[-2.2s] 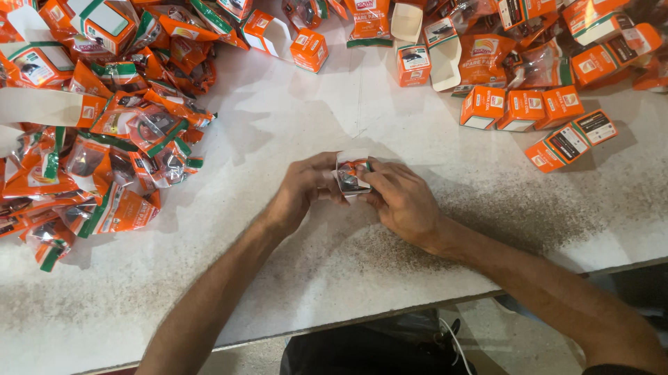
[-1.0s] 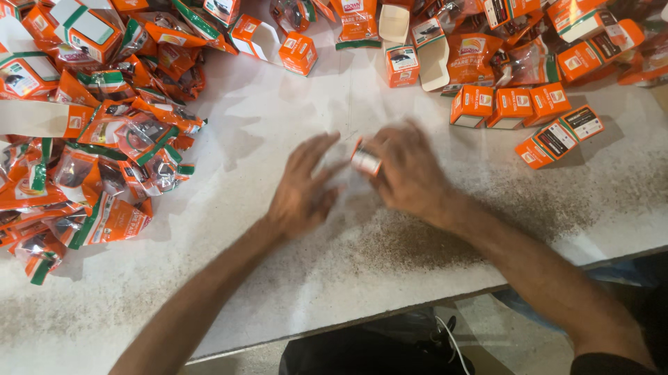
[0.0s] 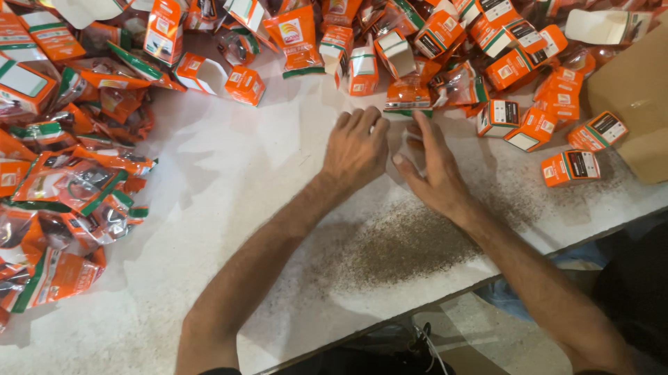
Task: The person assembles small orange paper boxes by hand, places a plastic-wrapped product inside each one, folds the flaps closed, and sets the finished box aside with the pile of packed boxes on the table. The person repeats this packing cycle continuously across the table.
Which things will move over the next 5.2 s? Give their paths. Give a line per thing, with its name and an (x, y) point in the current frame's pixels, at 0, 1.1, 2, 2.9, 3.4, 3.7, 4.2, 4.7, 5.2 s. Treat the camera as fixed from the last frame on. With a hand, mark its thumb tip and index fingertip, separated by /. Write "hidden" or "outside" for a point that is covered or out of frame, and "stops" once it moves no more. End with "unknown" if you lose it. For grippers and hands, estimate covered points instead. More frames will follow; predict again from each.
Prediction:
small orange paper box: (362, 71) (362, 71) (362, 71) (184, 141) (367, 188) (373, 201) (336, 203) (306, 204) (300, 204)
orange plastic-wrapped product: hidden (320, 109) (267, 158) (312, 125) (333, 131) (309, 129) (297, 213) (299, 207) (295, 203)
orange plastic-wrapped product: (295, 41) (295, 41) (231, 191) (229, 165) stops
left hand: (378, 138)/(381, 124) (284, 179)/(241, 127) (253, 187)/(201, 147) (207, 158)/(169, 124) (314, 136)/(336, 102) (315, 140)/(310, 120) (303, 223)/(285, 228) (299, 212)/(294, 197) (297, 201)/(294, 194)
right hand: (406, 158)/(418, 116) (402, 1)/outside (252, 152)/(245, 100) (302, 205)/(298, 158) (369, 192)/(359, 153) (381, 222)/(371, 181) (329, 222)/(313, 189) (312, 229)/(305, 189) (311, 225)/(300, 198)

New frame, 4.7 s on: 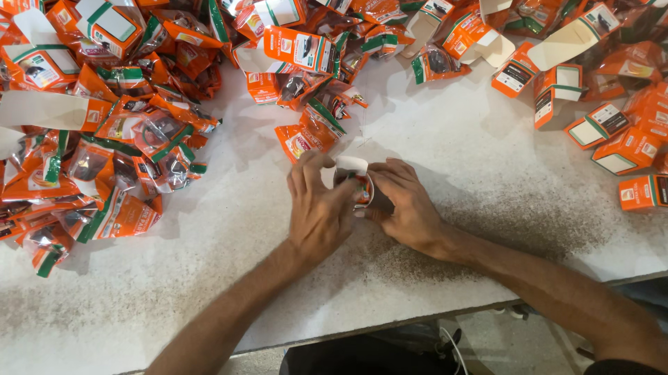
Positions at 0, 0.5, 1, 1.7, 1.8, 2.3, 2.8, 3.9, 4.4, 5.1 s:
small orange paper box: (358, 190) (351, 190) (362, 192) (361, 194) (392, 146) (516, 53) stops
small orange paper box: (297, 49) (297, 49) (297, 49) (297, 49) (297, 49) (390, 175) (377, 183) (367, 181) (359, 178) (368, 185)
orange plastic-wrapped product: (309, 133) (309, 133) (309, 133) (309, 133) (309, 133) (310, 136) (344, 156) (365, 179) (359, 176) hidden
left hand: (352, 197)/(352, 181) (348, 185)/(344, 178) (344, 191)/(350, 168) (349, 214)/(356, 192) (336, 175)/(342, 146) (374, 161)/(365, 136) (330, 174)/(326, 164) (356, 190)/(363, 179) (362, 169)/(355, 170) (362, 192)/(371, 168)
right hand: (359, 215)/(360, 175) (360, 212)/(356, 182) (361, 210)/(368, 182) (383, 207)/(362, 196) (387, 170)/(383, 153) (385, 185)/(384, 143) (365, 209)/(370, 174) (362, 209)/(366, 171) (365, 203)/(366, 170) (365, 201)/(384, 174)

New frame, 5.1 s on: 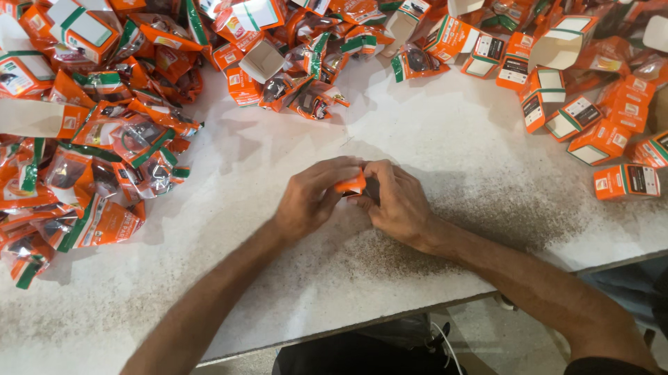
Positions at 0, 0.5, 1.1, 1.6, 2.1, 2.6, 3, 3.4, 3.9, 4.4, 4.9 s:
small orange paper box: (353, 183) (349, 178) (464, 66) stops
small orange paper box: (262, 60) (262, 60) (263, 57) (360, 151) (361, 176) (352, 171) (346, 167) (346, 168) (347, 168) (354, 171) (446, 89)
small orange paper box: (257, 14) (257, 14) (257, 14) (257, 14) (257, 14) (257, 14) (257, 14) (257, 14) (257, 14) (257, 14) (300, 3)
orange plastic-wrapped product: (317, 101) (317, 101) (317, 101) (325, 104) (345, 170) (347, 167) (345, 166) hidden hidden hidden hidden
left hand: (347, 191)/(355, 167) (346, 195)/(349, 182) (248, 58)/(242, 52) (309, 119)/(333, 98) (335, 186)/(340, 169) (346, 163)/(337, 145) (345, 158)/(343, 150) (342, 162)/(336, 163) (346, 183)/(347, 167) (338, 193)/(342, 182) (301, 37)/outside
right hand: (352, 200)/(369, 172) (353, 200)/(361, 172) (382, 141)/(418, 92) (361, 173)/(367, 136) (352, 192)/(354, 155) (346, 194)/(353, 158) (351, 192)/(351, 155) (356, 187)/(354, 163) (351, 186)/(370, 162) (357, 184)/(354, 145) (366, 162)/(389, 114)

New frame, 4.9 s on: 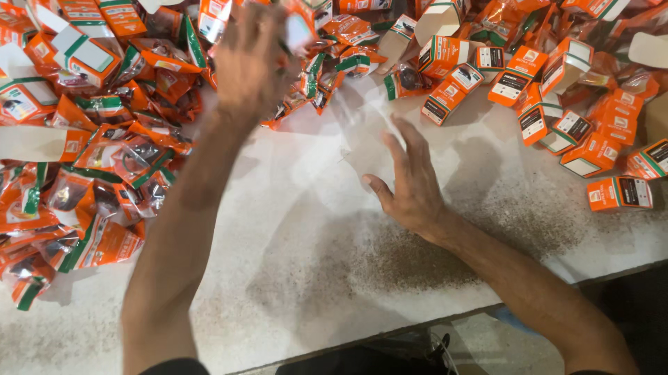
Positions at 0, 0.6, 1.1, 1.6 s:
small orange paper box: (295, 28) (355, 168) (361, 186) (350, 182)
orange plastic-wrapped product: (284, 109) (308, 144) (346, 184) (341, 181)
left hand: (297, 57)/(281, 12) (287, 157)/(306, 132) (340, 202)/(342, 185) (343, 177)/(324, 156)
right hand: (363, 178)/(384, 132) (354, 193)/(365, 148) (353, 208)/(354, 173) (353, 207)/(356, 169)

